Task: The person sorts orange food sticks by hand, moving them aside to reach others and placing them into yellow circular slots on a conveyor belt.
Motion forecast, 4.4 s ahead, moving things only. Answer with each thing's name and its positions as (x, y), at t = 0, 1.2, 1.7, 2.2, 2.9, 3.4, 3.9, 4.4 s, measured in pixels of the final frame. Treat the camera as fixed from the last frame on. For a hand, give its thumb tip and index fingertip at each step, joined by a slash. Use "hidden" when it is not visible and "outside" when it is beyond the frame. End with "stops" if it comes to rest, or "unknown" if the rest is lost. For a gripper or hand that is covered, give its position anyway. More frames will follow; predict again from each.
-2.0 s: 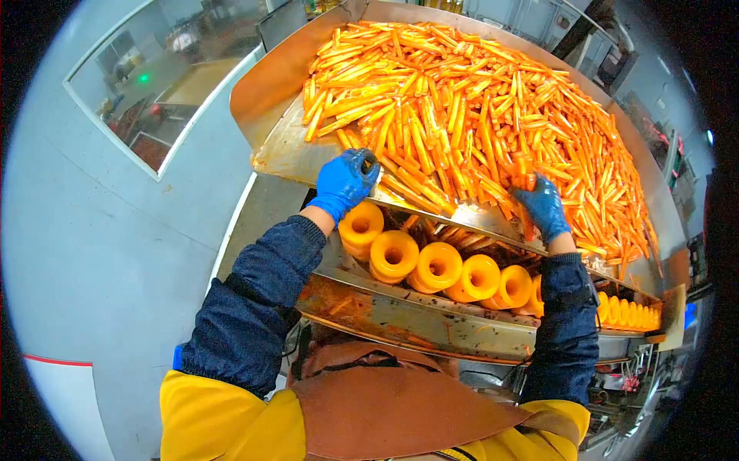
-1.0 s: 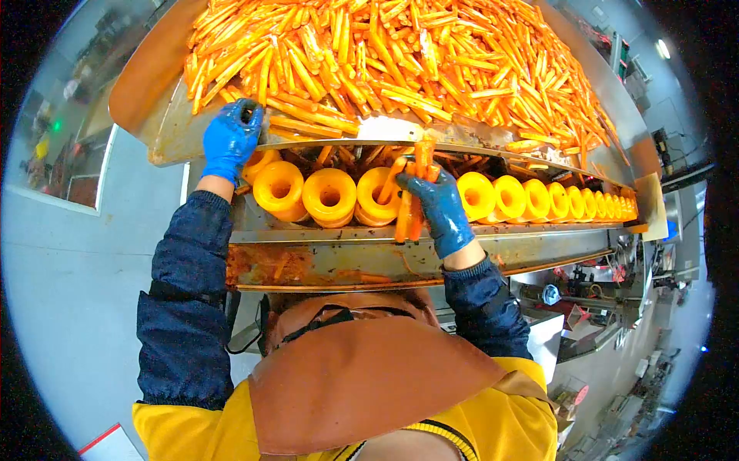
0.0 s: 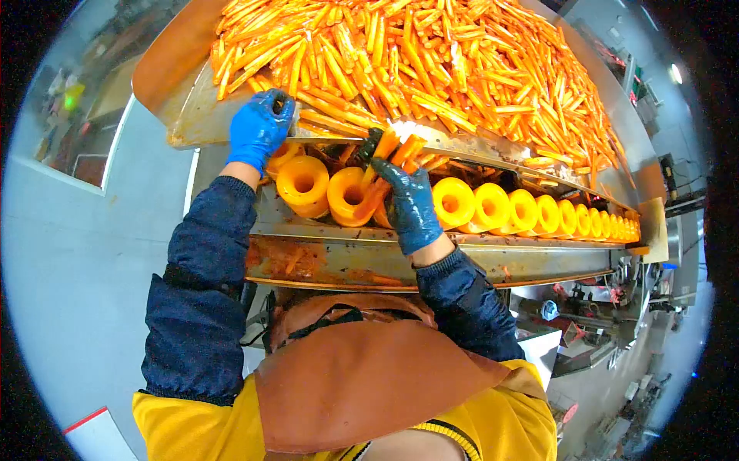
bunch of orange food sticks: hidden hidden (436, 101) (396, 162) (380, 169) (371, 171) (417, 168) (423, 169)
right hand: (384, 163)/(384, 140) (322, 170)/(329, 154) (440, 117)/(448, 109) (382, 175)/(383, 173) (361, 165)/(366, 176) (355, 191)/(372, 187) (397, 183)/(402, 174) (398, 163)/(399, 162)

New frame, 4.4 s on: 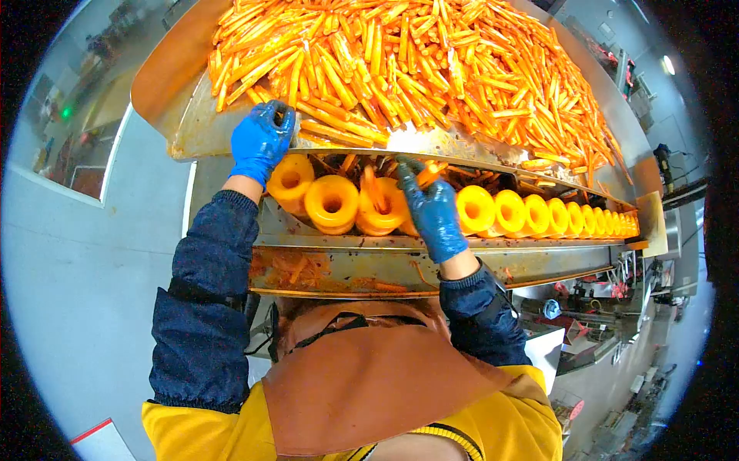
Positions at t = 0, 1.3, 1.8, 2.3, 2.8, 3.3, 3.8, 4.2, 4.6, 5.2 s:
bunch of orange food sticks: hidden (427, 127) (452, 181) (452, 188) (466, 187) hidden hidden hidden hidden hidden
orange food stick: hidden (346, 127) (346, 127) (360, 127) (387, 186) hidden hidden hidden hidden hidden
bunch of orange food sticks: hidden hidden hidden hidden hidden hidden (387, 93) (393, 106) (432, 101) (464, 177)
orange food stick: hidden hidden hidden hidden hidden hidden hidden hidden (351, 82) (364, 162)
left hand: (291, 112)/(282, 111) (290, 112)/(281, 111) (291, 111)/(281, 109) (339, 137)/(339, 117) (361, 200)/(362, 173) (271, 120)/(275, 91) (343, 117)/(354, 86) (345, 103)/(368, 85) (348, 87)/(341, 72) (373, 179)/(372, 173)
right hand: (401, 171)/(401, 170) (416, 120)/(412, 113) (438, 187)/(437, 182) (435, 194)/(438, 193) (431, 176)/(427, 168) (352, 171)/(358, 155) (403, 111)/(405, 99) (421, 122)/(422, 122) (444, 115)/(451, 101) (449, 189)/(448, 190)

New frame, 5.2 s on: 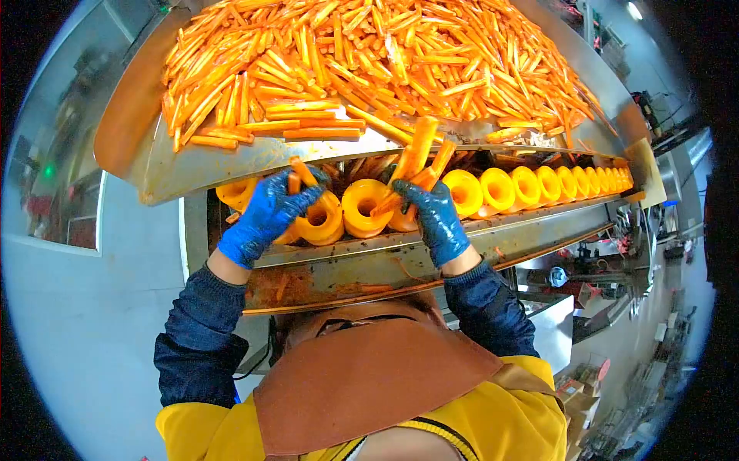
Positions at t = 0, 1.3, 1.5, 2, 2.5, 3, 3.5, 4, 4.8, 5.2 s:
bunch of orange food sticks: (416, 167) (349, 156) (282, 168) (244, 155) hidden hidden hidden hidden hidden hidden
bunch of orange food sticks: hidden hidden hidden hidden (266, 124) (315, 125) (319, 145) (339, 160) (275, 159) (244, 177)
left hand: (316, 191)/(316, 184) (279, 192)/(278, 166) (225, 144)/(224, 131) (218, 144)/(216, 140) stops
right hand: (401, 183)/(402, 184) (313, 185)/(312, 176) (272, 193)/(270, 188) (226, 176)/(242, 170) (274, 142)/(275, 121) (337, 129)/(335, 117) (300, 156)/(301, 136) (311, 185)/(316, 163) (247, 184)/(246, 171) (223, 192)/(227, 180)

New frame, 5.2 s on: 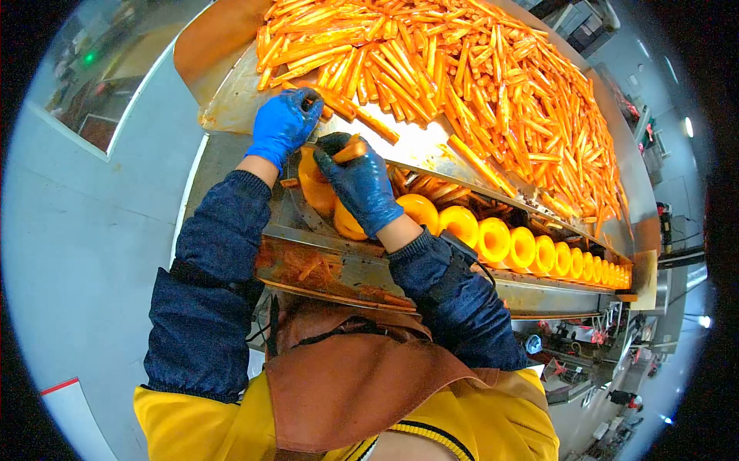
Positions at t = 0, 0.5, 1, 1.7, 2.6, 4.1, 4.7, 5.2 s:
bunch of orange food sticks: hidden (484, 153) (512, 133) (507, 135) (442, 192) hidden hidden hidden
bunch of orange food sticks: (356, 113) (357, 113) (384, 143) (387, 88) (265, 156) (285, 168) (296, 152) (281, 158)
left hand: (319, 102)/(313, 99) (333, 112)/(358, 86) (376, 147)/(380, 130) (379, 97)/(384, 76) (266, 139)/(268, 129) (290, 158)/(291, 143) (308, 142)/(307, 129) (289, 139)/(288, 129)
right hand: (320, 155)/(326, 146) (482, 163)/(494, 153) (498, 154)/(506, 136) (487, 138)/(493, 134) (417, 176)/(412, 157) (368, 201)/(383, 178) (506, 153)/(510, 149) (510, 154)/(510, 152)

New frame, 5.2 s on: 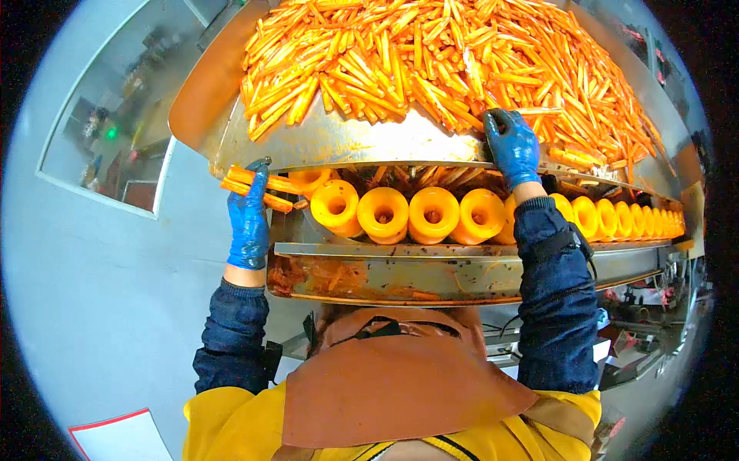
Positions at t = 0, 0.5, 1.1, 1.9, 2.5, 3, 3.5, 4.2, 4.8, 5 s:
bunch of orange food sticks: (261, 188) (284, 198) (275, 182) hidden hidden hidden hidden hidden hidden hidden
bunch of orange food sticks: hidden hidden hidden (301, 103) (290, 170) (306, 192) (287, 193) (284, 192) hidden hidden
bunch of orange food sticks: hidden hidden hidden hidden hidden hidden hidden hidden (304, 118) (318, 107)
left hand: (262, 172)/(265, 162) (297, 181)/(302, 175) (281, 170)/(284, 168) (311, 103)/(295, 82) (285, 158)/(288, 143) (305, 177)/(304, 147) (286, 178)/(272, 146) (264, 164)/(259, 144) (314, 97)/(300, 94) (345, 96)/(329, 95)

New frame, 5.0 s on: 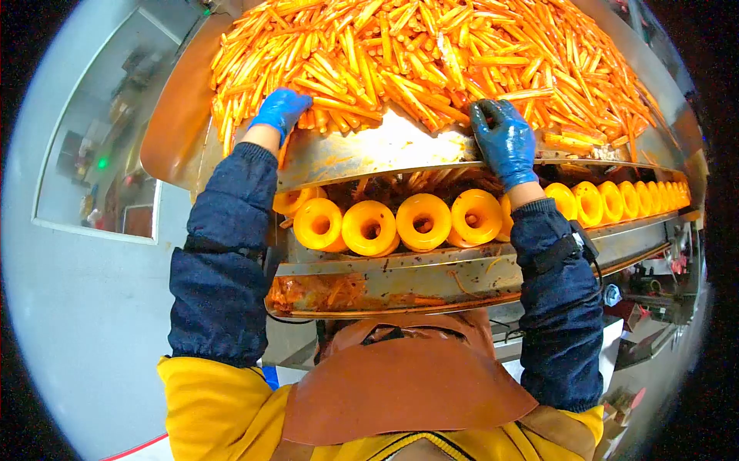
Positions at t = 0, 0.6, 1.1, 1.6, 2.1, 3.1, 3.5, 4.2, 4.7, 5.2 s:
bunch of orange food sticks: (289, 121) (228, 146) (271, 203) (249, 214) (256, 209) hidden hidden hidden hidden hidden
bunch of orange food sticks: hidden hidden hidden hidden hidden (317, 120) (263, 149) (251, 207) (279, 217) (280, 221)
left hand: (315, 104)/(299, 106) (215, 122)/(215, 120) (279, 200)/(278, 179) (259, 198)/(265, 192) (272, 200)/(276, 192) (342, 106)/(327, 98) (261, 132)/(269, 126) (267, 203)/(266, 181) (285, 215)/(283, 196) (287, 211)/(288, 199)

